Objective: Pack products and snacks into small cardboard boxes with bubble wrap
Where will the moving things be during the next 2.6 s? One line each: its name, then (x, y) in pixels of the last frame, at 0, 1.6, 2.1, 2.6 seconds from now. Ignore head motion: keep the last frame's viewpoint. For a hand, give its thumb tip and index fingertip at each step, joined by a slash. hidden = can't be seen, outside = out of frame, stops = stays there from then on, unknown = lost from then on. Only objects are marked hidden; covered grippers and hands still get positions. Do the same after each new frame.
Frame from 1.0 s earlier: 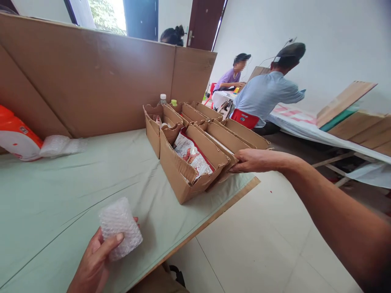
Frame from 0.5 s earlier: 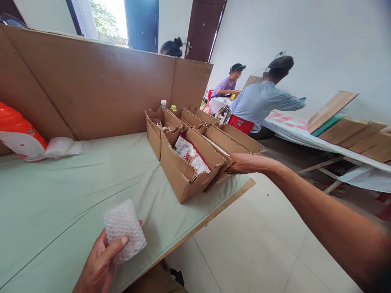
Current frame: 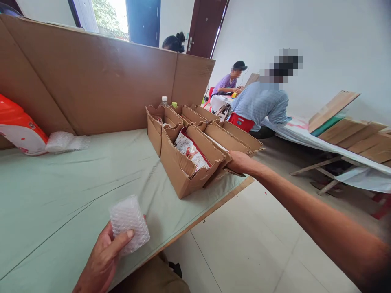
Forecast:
bunch of bubble wrap pouches: (129, 224) (96, 210) (85, 197) (55, 145)
single bubble wrap piece: hidden (227, 129) (104, 148) (72, 131)
left hand: (132, 225)/(134, 212) (92, 208)/(84, 207) (73, 195)/(72, 188) (74, 160)/(55, 152)
right hand: (222, 162)/(222, 163) (236, 134)/(237, 138) (128, 156)/(132, 160) (109, 123)/(107, 125)

